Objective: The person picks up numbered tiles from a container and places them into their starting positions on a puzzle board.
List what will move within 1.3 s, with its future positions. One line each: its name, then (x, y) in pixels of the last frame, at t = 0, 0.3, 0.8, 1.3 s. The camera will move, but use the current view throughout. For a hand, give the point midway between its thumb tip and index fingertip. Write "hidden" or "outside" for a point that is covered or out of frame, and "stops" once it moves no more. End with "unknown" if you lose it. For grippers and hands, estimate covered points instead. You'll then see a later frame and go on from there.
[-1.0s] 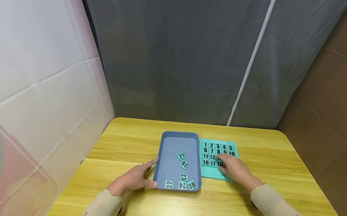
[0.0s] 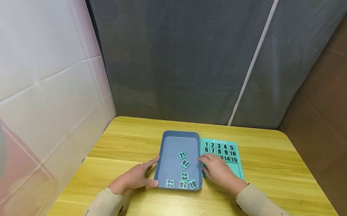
teal number 19 tile: (192, 184) (192, 184) (193, 185) (188, 172)
right hand: (192, 162) (190, 162) (183, 170) (179, 166)

